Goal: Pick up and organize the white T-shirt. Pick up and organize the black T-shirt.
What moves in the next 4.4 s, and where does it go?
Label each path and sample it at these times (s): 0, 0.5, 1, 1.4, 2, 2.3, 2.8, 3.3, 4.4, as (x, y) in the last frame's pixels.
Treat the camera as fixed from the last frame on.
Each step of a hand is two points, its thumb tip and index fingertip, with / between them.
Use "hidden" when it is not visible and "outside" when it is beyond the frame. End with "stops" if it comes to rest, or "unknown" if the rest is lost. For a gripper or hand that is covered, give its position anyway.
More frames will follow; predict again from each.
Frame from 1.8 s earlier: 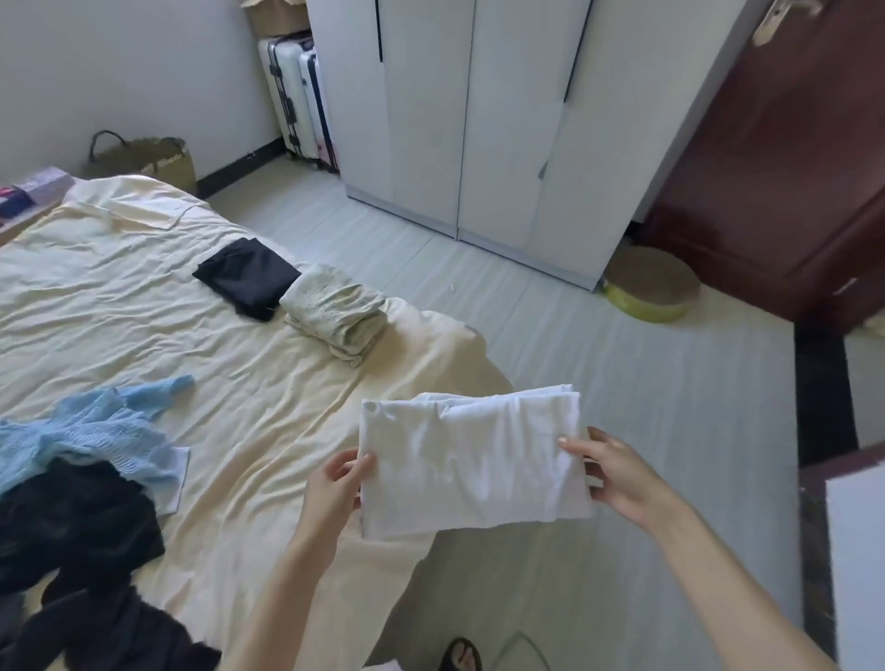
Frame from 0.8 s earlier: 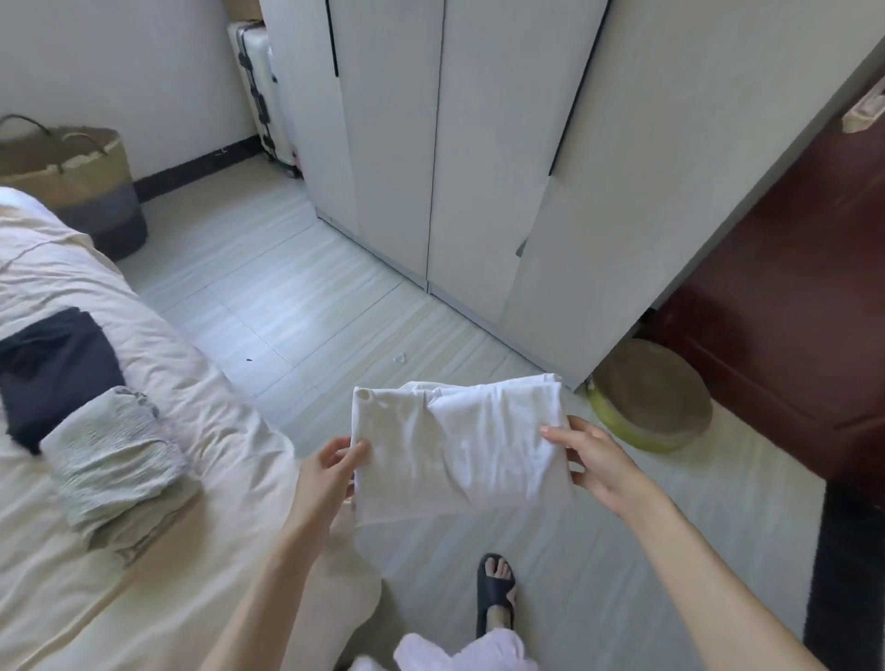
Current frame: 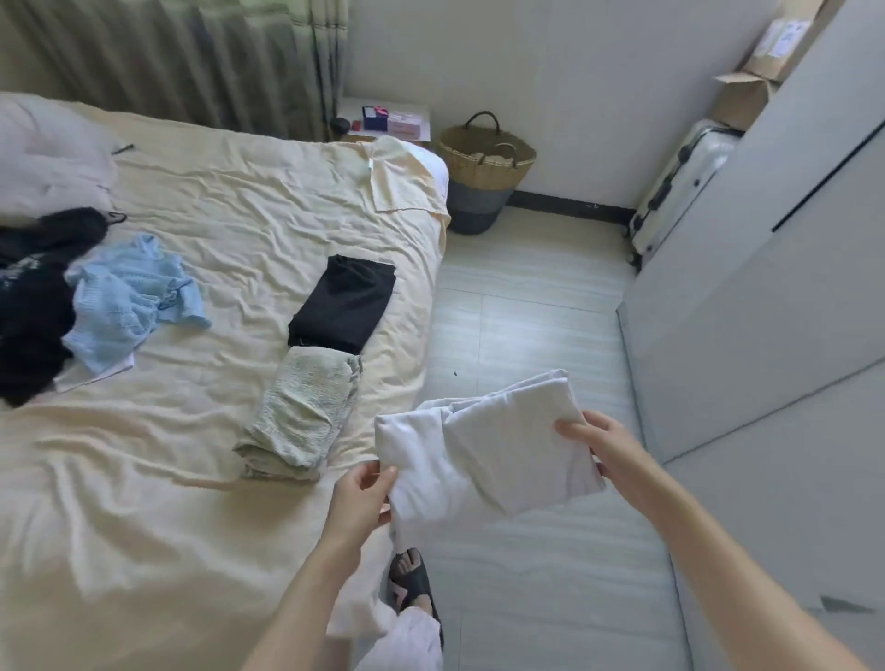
folded white T-shirt: (487, 454) (391, 298) (343, 289) (344, 303) (353, 297) stops
left hand: (393, 469)/(401, 469) (331, 320)/(336, 323) (314, 316)/(308, 314) (335, 316)/(320, 297) (288, 303)/(280, 294) (185, 361)/(158, 356) outside outside outside
right hand: (559, 429)/(552, 421) (423, 235)/(421, 233) (349, 229)/(350, 229) (352, 263)/(346, 252) (308, 281)/(294, 265) (198, 331)/(167, 311) outside outside outside

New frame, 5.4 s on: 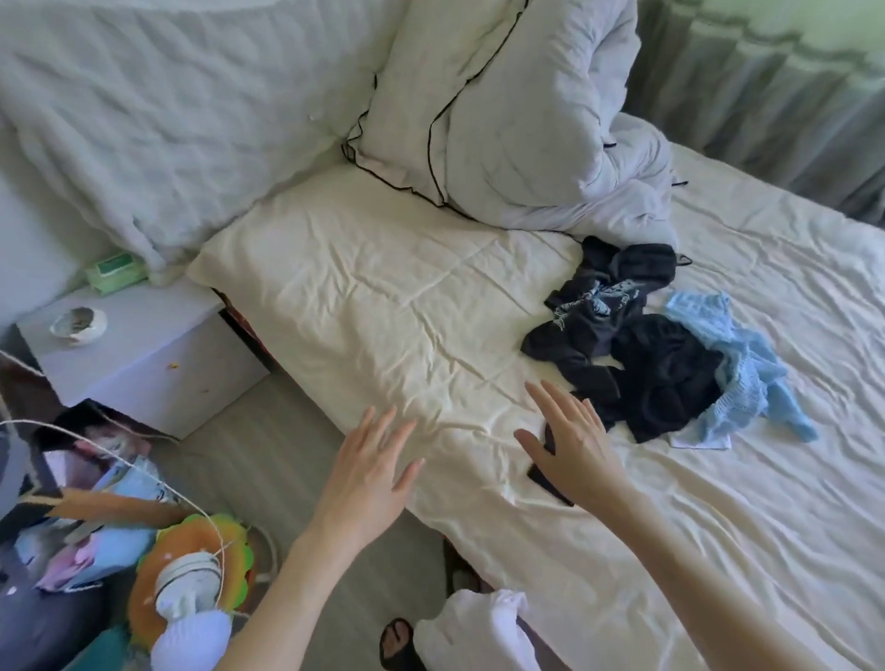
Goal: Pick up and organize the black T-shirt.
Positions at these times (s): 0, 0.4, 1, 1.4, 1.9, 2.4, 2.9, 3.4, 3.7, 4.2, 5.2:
black T-shirt with butterfly print: (597, 304) (597, 304) (600, 304) (575, 313) (561, 333) (557, 325) (523, 263) (499, 165) (482, 171) (501, 234) (411, 460)
left hand: (424, 456)/(415, 409) (478, 398)/(481, 376) (490, 401)/(498, 384) (521, 338)/(526, 338) (532, 389)/(540, 387) (546, 271)/(563, 259) (476, 158)/(484, 159) outside (424, 27)/(441, 2) (390, 88)/(385, 103) (244, 153)/(241, 141)
right hand: (517, 433)/(529, 385) (573, 369)/(579, 361) (554, 347)/(551, 347) (524, 366)/(520, 361) (536, 369)/(534, 377) (576, 244)/(561, 250) (611, 157)/(610, 158) (718, 13)/(709, 10) (670, 10)/(658, 37) (638, 82)/(645, 94) (733, 217)/(707, 266)

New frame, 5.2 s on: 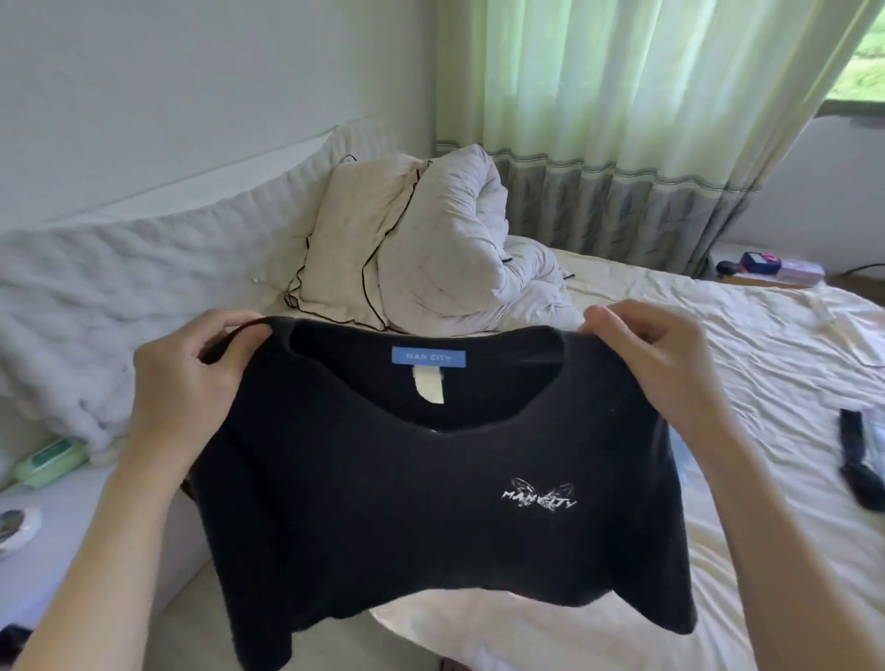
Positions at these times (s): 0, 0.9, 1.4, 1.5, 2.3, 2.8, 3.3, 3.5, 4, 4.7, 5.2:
black T-shirt with butterfly print: (436, 505) (419, 412) (425, 433) (424, 447) (429, 437) (428, 446) (423, 461) (420, 471) (418, 476) (426, 452) (420, 457)
left hand: (266, 327)/(278, 322) (361, 338)/(349, 340) (400, 381)/(400, 367) (426, 413)/(424, 397) (438, 438)/(429, 416) (440, 434)/(430, 416) (439, 433)/(429, 417) (440, 436)/(428, 424) (437, 446)/(429, 423) (401, 425)/(407, 414) (320, 413)/(318, 417)
right hand: (580, 309)/(578, 338) (465, 337)/(469, 339) (480, 361)/(481, 359) (502, 381)/(503, 381) (537, 413)/(538, 413) (517, 390)/(519, 392) (542, 413)/(547, 426) (553, 437)/(552, 440) (537, 403)/(545, 402) (429, 430)/(433, 418) (370, 455)/(381, 434)

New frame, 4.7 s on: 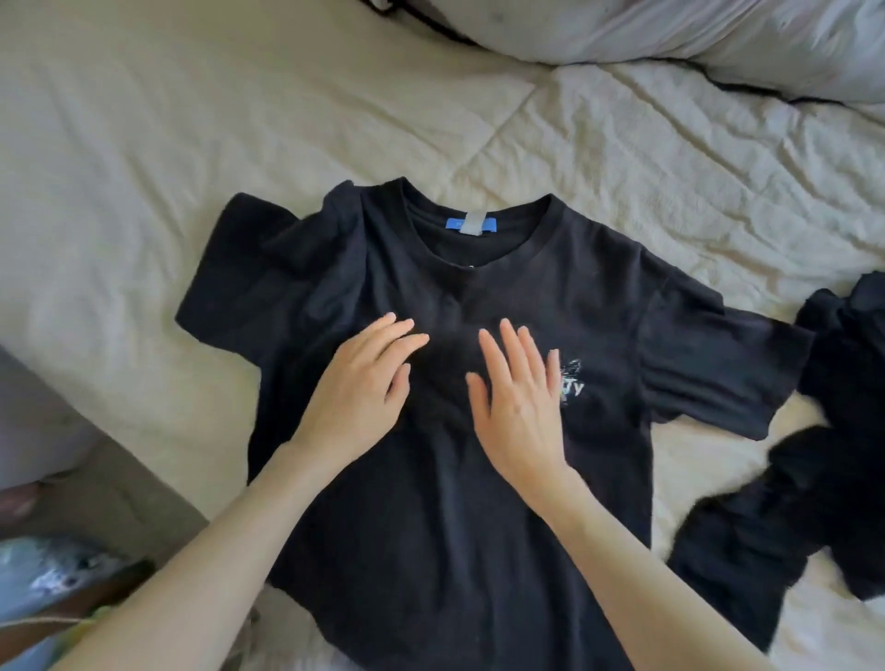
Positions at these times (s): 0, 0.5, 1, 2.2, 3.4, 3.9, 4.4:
black T-shirt with butterfly print: (459, 436) (443, 445) (417, 439) (419, 467) (426, 493) (397, 475) (387, 428)
left hand: (404, 361)/(424, 327) (205, 275)/(205, 281) (157, 257)/(123, 213) (189, 567)/(193, 570) outside (101, 418)/(115, 404) (141, 312)/(135, 317)
right hand: (475, 377)/(487, 338) (327, 406)/(357, 351) (283, 357)/(304, 309) (599, 654)/(630, 643) outside (216, 462)/(240, 399) (194, 409)/(216, 354)

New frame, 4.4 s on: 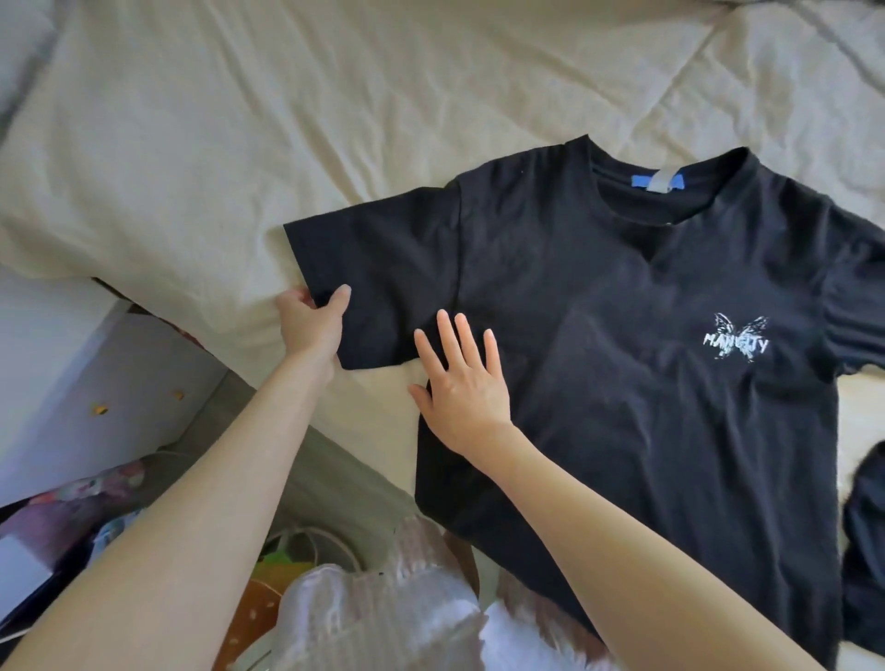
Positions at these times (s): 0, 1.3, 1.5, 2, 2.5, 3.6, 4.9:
black T-shirt with butterfly print: (629, 387) (631, 405) (625, 395) (633, 398) (633, 398) (640, 384) (591, 386)
left hand: (344, 284)/(326, 290) (478, 351)/(465, 363) (461, 350)/(445, 376) (539, 390)/(538, 344) (678, 378)/(692, 326) (822, 238)/(777, 241) (720, 341)/(735, 301)
right hand: (410, 377)/(419, 323) (514, 207)/(533, 219) (477, 191)/(495, 208) (569, 310)/(573, 268) outside (845, 360)/(832, 373) (761, 400)/(768, 364)

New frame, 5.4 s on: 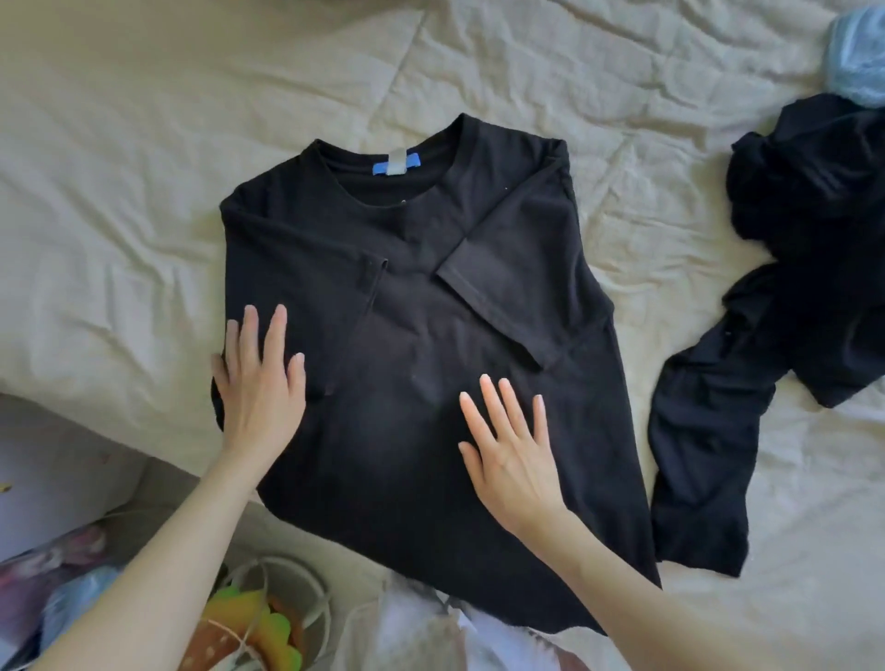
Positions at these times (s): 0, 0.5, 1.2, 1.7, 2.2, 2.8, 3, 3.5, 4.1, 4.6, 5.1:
black T-shirt with butterfly print: (422, 367) (439, 361) (424, 364) (419, 399) (414, 440) (397, 334) (392, 300) (401, 267) (404, 271) (401, 268) (488, 213)
left hand: (296, 356)/(276, 309) (281, 474)/(279, 463) (265, 641)/(275, 640) outside outside (86, 274)/(87, 282) (116, 194)/(115, 199) (198, 294)/(187, 288) (216, 388)/(221, 393) (209, 387)/(215, 384) (596, 304)/(586, 279)
right hand: (467, 449)/(472, 400) (504, 516)/(509, 478) (612, 598)/(618, 601) (659, 652)/(651, 638) (738, 624)/(708, 603) (674, 214)/(678, 217) (626, 140)/(628, 140) (631, 255)/(631, 254) (618, 342)/(621, 347) (435, 400)/(431, 357) (641, 310)/(602, 315)

